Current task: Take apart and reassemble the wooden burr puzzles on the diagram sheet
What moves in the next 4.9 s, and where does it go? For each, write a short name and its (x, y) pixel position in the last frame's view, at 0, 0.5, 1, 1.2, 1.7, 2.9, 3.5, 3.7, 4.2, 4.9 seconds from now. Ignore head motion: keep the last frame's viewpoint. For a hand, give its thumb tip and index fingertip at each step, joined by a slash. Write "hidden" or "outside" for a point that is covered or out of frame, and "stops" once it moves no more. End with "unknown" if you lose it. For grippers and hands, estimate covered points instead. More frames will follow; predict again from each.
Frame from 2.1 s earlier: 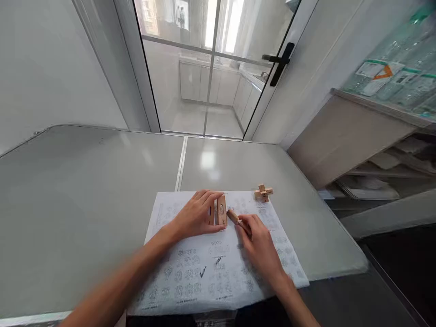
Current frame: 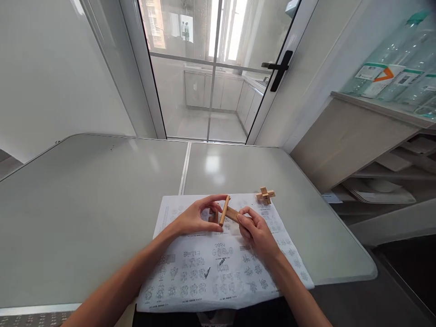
slotted brown wooden puzzle piece: (224, 211) (225, 216) (230, 221) (230, 219) (229, 218) (226, 217) (206, 194) (208, 195) (217, 202) (221, 207)
notched brown wooden puzzle piece: (233, 214) (236, 220) (227, 218) (226, 217) (225, 216) (229, 219) (213, 199) (213, 202) (219, 212) hidden
slotted brown wooden puzzle piece: (213, 217) (213, 217) (213, 217) (213, 217) (213, 217) hidden (211, 219) (224, 212) (225, 200) (222, 208)
left hand: (222, 232)/(229, 198) (224, 239)/(230, 202) (231, 245)/(235, 206) (230, 242)/(233, 204) (228, 240)/(233, 204) (227, 210)/(224, 216) (204, 186)/(205, 196) (205, 188)/(206, 196) (217, 199)/(215, 206) (220, 204)/(220, 207)
right hand: (238, 214)/(241, 221) (237, 215)/(242, 223) (238, 210)/(234, 219) (238, 210)/(234, 214) (235, 214)/(232, 216) (235, 219)/(233, 214) (209, 233)/(207, 211) (222, 220)/(227, 197) (222, 206)/(233, 192) (216, 218)/(228, 200)

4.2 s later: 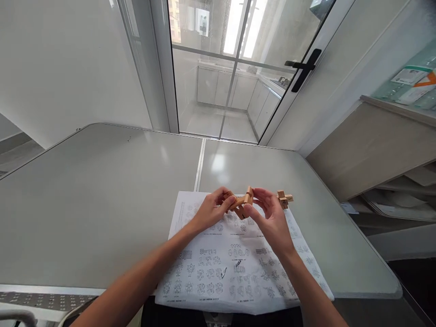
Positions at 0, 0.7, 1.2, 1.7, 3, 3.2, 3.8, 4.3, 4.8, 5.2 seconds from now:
slotted brown wooden puzzle piece: (237, 200) (242, 205) (237, 202) (237, 203) (241, 204) (241, 205) (236, 202) (244, 211) (293, 219) (295, 218)
slotted brown wooden puzzle piece: (248, 199) (245, 206) (238, 201) hidden hidden hidden hidden hidden hidden hidden
left hand: (238, 197)/(234, 204) (242, 202)/(240, 206) (236, 195)/(238, 198) (233, 191)/(236, 194) (240, 207)/(243, 189) (241, 207)/(243, 189) (233, 190)/(245, 197) (239, 196)/(247, 195) (234, 192)/(239, 191) (229, 191)/(233, 189)
right hand: (245, 204)/(254, 191) (238, 216)/(247, 199) (231, 210)/(244, 197) (238, 202)/(246, 199) (248, 198)/(247, 200) (247, 198)/(246, 200) (231, 206)/(238, 203) (242, 221)/(254, 214) (288, 225)/(304, 220) (292, 224)/(309, 214)

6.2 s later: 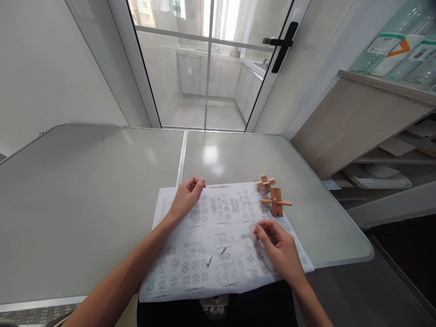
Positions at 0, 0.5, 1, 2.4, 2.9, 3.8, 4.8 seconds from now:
pale wooden burr puzzle: (266, 183) (266, 183) (266, 183) (266, 183) (266, 183) (233, 189) (219, 196)
left hand: (206, 180)/(203, 191) (207, 180)/(204, 191) (207, 180)/(204, 191) (206, 180)/(204, 192) (206, 180)/(203, 191) (211, 186)/(207, 191) (224, 211)/(222, 186)
right hand: (257, 226)/(256, 231) (258, 227)/(256, 233) (257, 227)/(256, 233) (257, 227)/(255, 233) (244, 198)/(261, 180) (237, 197)/(235, 196) (231, 199)/(228, 194)

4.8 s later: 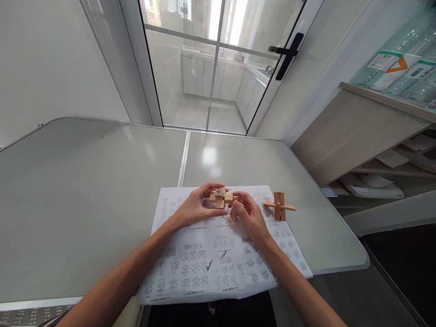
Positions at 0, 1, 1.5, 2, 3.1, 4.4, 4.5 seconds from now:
pale wooden burr puzzle: (221, 198) (225, 201) (227, 207) (228, 201) (228, 199) (220, 205) (221, 205)
pale notched wooden puzzle piece: hidden hidden hidden hidden (200, 181) (193, 188) (193, 188)
left hand: (227, 213)/(225, 188) (228, 217)/(230, 191) (229, 226)/(234, 199) (230, 223)/(234, 189) (209, 187)/(199, 176) (230, 205)/(226, 207) (231, 205)/(226, 207)
right hand: (234, 201)/(231, 196) (224, 211)/(226, 212) (226, 215)/(228, 230) (227, 208)/(229, 219) (227, 207)/(226, 214) (221, 214)/(221, 215) (222, 214)/(221, 215)

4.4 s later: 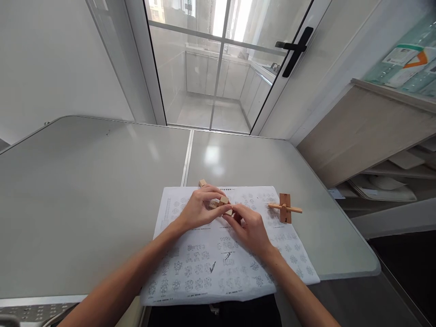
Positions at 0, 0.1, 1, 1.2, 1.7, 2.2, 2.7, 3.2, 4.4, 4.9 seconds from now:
pale wooden burr puzzle: (224, 205) (225, 205) (224, 204) (224, 204) (220, 202) (218, 195) (209, 188) (209, 184) stops
left hand: (234, 206)/(230, 208) (235, 206)/(230, 208) (235, 206)/(230, 211) (235, 207)/(230, 213) (229, 201)/(230, 205) (202, 177)/(200, 191) (198, 182)/(193, 192) (201, 182)/(195, 176) (214, 253)/(217, 243) (219, 239)/(222, 230)
right hand: (225, 215)/(225, 216) (226, 215)/(225, 215) (231, 214)/(226, 208) (231, 214)/(226, 209) (227, 212)/(225, 219) (224, 202)/(221, 196) (217, 196)/(211, 188) (244, 228)/(236, 218) (266, 230)/(256, 230) (270, 232)/(260, 231)

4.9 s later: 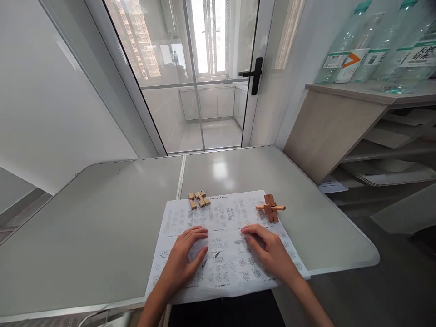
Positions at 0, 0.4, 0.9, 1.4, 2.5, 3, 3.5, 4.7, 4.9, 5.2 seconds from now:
slotted brown wooden puzzle piece: (271, 208) (271, 208) (271, 208) (271, 208) (271, 208) (271, 208) (260, 212) (214, 247) (213, 246) (211, 251)

